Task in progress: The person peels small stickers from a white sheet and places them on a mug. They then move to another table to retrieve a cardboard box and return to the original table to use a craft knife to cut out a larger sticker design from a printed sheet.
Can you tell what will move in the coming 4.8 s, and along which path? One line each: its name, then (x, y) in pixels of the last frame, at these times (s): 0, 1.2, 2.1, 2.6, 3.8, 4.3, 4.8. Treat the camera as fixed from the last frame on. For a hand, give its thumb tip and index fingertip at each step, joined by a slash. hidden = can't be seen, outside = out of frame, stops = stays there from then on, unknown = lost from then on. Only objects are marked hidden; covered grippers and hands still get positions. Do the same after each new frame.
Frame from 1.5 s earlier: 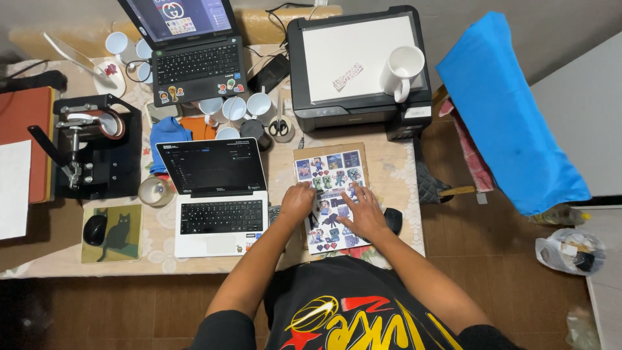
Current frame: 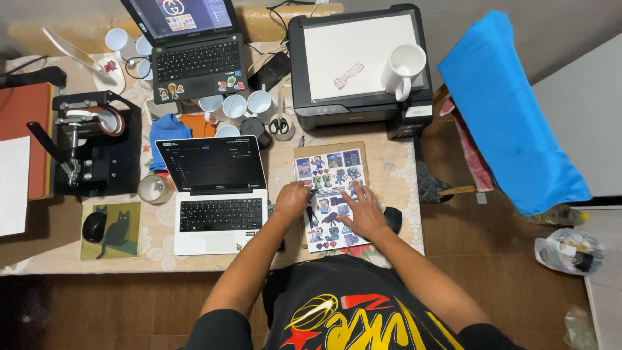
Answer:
black craft knife: (312, 192) (307, 193) (305, 192) (304, 191) (301, 191) (297, 193) (334, 198)
left hand: (305, 193)/(306, 196) (300, 194)/(301, 196) (298, 193)/(299, 195) (297, 194)/(299, 195) (295, 194)/(296, 194) (299, 199)/(296, 194) (334, 206)/(330, 205)

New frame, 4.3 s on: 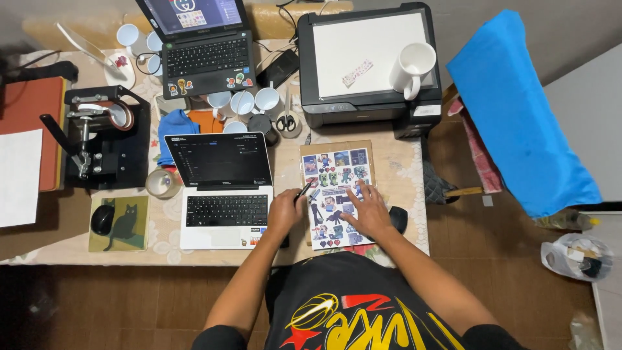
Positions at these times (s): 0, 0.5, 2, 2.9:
black craft knife: (303, 191) (340, 197) (348, 198) (350, 199)
left hand: (305, 197)/(302, 192) (340, 204)/(336, 204) (344, 211)/(344, 206) (347, 214)/(347, 208)
right hand: (340, 214)/(348, 191) (345, 219)/(353, 199) (354, 225)/(351, 202) (356, 225)/(352, 203)

